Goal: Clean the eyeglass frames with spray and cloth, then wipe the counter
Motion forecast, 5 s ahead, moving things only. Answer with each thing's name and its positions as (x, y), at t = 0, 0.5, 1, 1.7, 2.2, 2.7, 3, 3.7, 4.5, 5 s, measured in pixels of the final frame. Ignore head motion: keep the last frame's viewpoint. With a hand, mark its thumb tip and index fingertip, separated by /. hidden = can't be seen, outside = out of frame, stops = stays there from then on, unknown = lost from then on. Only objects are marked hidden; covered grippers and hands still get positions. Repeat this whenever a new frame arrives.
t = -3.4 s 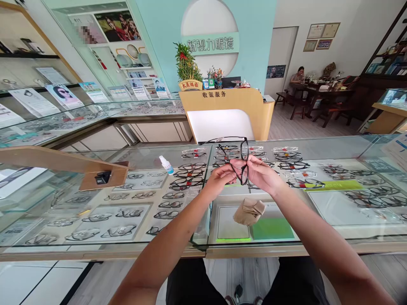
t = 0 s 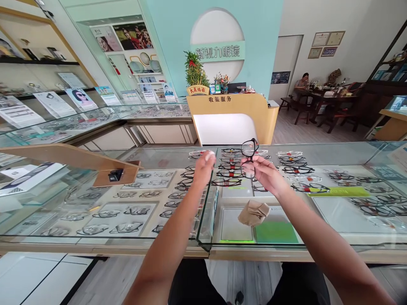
black-framed eyeglasses: (250, 158) (256, 155) (262, 150) (264, 146) (259, 154) (252, 161) (250, 164) (248, 170) (254, 161) (252, 169)
small white spray bottle: (209, 158) (163, 167) (165, 167) (169, 169) stops
beige cleaning cloth: (254, 213) (254, 213) (254, 213) (258, 214) (238, 181) (237, 175) (236, 176) (232, 180) (235, 177) (238, 186)
left hand: (214, 155)/(213, 161) (173, 164)/(166, 164) (174, 155)/(148, 150) (266, 208)/(268, 210) (237, 164)/(235, 169) (233, 161)/(232, 164) (236, 168)/(233, 163) (227, 176)/(227, 160) (229, 174)/(228, 162) (236, 175)/(237, 179)
right hand: (253, 164)/(252, 161) (262, 157)/(261, 154) (268, 154)/(266, 151) (270, 150)/(269, 150) (263, 155)/(263, 157) (255, 162)/(255, 164) (253, 164)/(254, 166) (253, 168)/(250, 170) (259, 161)/(259, 164) (256, 169)/(256, 170)

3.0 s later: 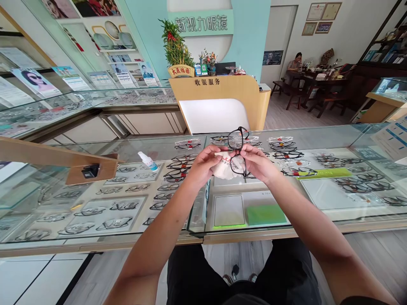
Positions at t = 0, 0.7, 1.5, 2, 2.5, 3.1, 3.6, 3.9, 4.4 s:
beige cleaning cloth: (224, 166) (219, 170) (223, 167) (227, 177) (227, 179) (227, 171) (233, 172) (233, 175) (234, 175)
left hand: (223, 158)/(220, 153) (213, 167)/(213, 149) (217, 164)/(215, 151) (224, 165)/(225, 169) (228, 167)/(227, 168) (225, 162)/(219, 166) (236, 167)/(233, 167) (233, 165)/(233, 164) (233, 171)/(236, 166)

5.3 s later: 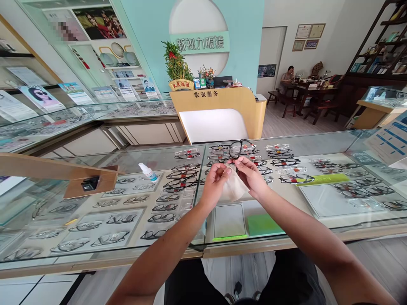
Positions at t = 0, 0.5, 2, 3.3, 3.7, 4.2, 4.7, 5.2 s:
black-framed eyeglasses: (235, 160) (233, 161) (233, 161) (230, 164) (228, 164) (225, 163) (232, 162) (241, 111)
beige cleaning cloth: (232, 185) (232, 185) (233, 183) (230, 185) (229, 182) (225, 181) (231, 182) (240, 142)
left hand: (232, 169)/(225, 171) (232, 170)/(230, 162) (234, 176)/(233, 172) (232, 172)/(230, 171) (223, 167)/(223, 179) (227, 169)/(226, 167) (232, 174)/(234, 168) (235, 123)/(238, 122)
right hand: (235, 162)/(239, 164) (235, 163)/(237, 164) (236, 162)/(237, 164) (231, 166)/(234, 169) (233, 165)/(233, 170) (230, 169)/(228, 168) (236, 162)/(237, 166) (245, 116)/(243, 124)

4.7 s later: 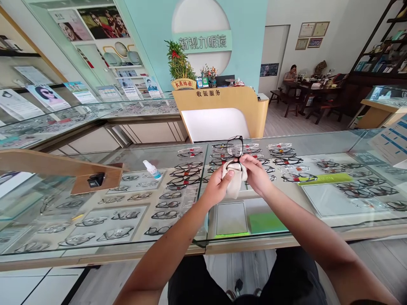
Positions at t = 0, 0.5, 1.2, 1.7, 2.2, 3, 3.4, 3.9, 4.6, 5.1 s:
black-framed eyeglasses: (236, 158) (247, 107) (241, 102) (249, 100) (235, 126) (240, 122) (237, 124) (239, 126) (238, 126) (234, 124)
beige cleaning cloth: (234, 179) (245, 138) (241, 137) (232, 127) (218, 123) (227, 128) (224, 129) (226, 130) (224, 125) (224, 127)
left hand: (236, 171)/(237, 165) (241, 119)/(243, 119) (245, 114)/(242, 111) (222, 108)/(233, 117) (207, 96)/(218, 110) (241, 118)/(231, 108) (219, 100)/(223, 114) (240, 119)/(231, 113) (227, 113)/(225, 118) (225, 105)/(224, 108)
right hand: (240, 159)/(241, 163) (251, 111)/(249, 120) (249, 98)/(240, 111) (255, 99)/(252, 108) (232, 126)/(236, 134) (239, 118)/(239, 130) (236, 127)/(235, 132) (238, 127)/(236, 130) (238, 121)/(238, 132) (233, 124)/(232, 134)

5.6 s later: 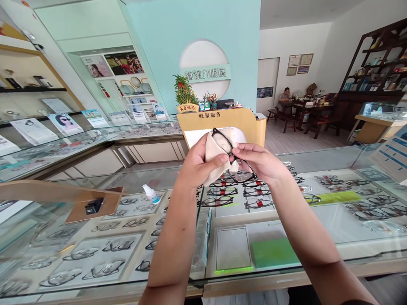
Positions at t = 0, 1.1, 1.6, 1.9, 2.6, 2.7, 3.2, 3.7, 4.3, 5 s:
black-framed eyeglasses: (232, 156) (249, 150) (249, 159) (247, 156) (220, 125) (220, 125) (224, 124) (224, 124) (228, 126) (229, 127)
beige cleaning cloth: (220, 152) (200, 153) (208, 162) (203, 161) (181, 152) (182, 151) (186, 150) (189, 150) (191, 150) (194, 152)
left hand: (229, 156)/(224, 140) (219, 155)/(212, 137) (239, 175)/(226, 136) (236, 168)/(217, 132) (213, 144)/(173, 116) (214, 143)/(174, 116) (214, 142)/(180, 114) (215, 141)/(181, 113) (219, 142)/(184, 113) (224, 145)/(185, 114)
right hand: (232, 150)/(231, 155) (250, 143)/(252, 156) (249, 154)/(254, 168) (266, 134)/(252, 147) (244, 147)/(261, 107) (245, 146)/(260, 107) (246, 143)/(257, 110) (246, 142)/(259, 107) (244, 144)/(256, 114) (245, 144)/(253, 118)

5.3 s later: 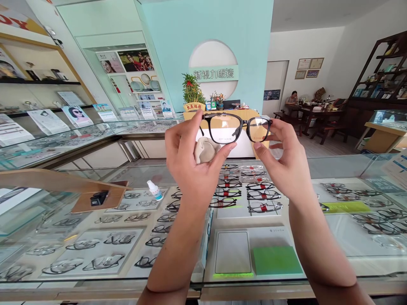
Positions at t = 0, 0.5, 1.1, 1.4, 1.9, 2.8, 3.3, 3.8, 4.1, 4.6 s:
black-framed eyeglasses: (243, 128) (230, 124) (231, 124) (235, 124) (245, 128) (245, 128) (247, 129) (250, 130) (250, 131) (246, 133)
beige cleaning cloth: (205, 151) (195, 142) (200, 142) (204, 144) (213, 150) (213, 150) (215, 150) (217, 150) (217, 150) (211, 151)
left hand: (235, 144)/(202, 112) (219, 139)/(194, 110) (224, 140)/(199, 113) (227, 140)/(201, 115) (239, 144)/(207, 115) (238, 144)/(204, 115) (239, 144)/(207, 114) (241, 145)/(210, 115) (242, 145)/(209, 116) (238, 151)/(206, 118)
right hand: (256, 146)/(265, 122) (257, 148)/(266, 112) (258, 147)/(267, 110) (261, 144)/(271, 112) (267, 136)/(274, 118) (288, 126)/(276, 115) (287, 124)/(277, 120) (293, 123)/(278, 123) (292, 122)/(277, 123) (286, 124)/(276, 130)

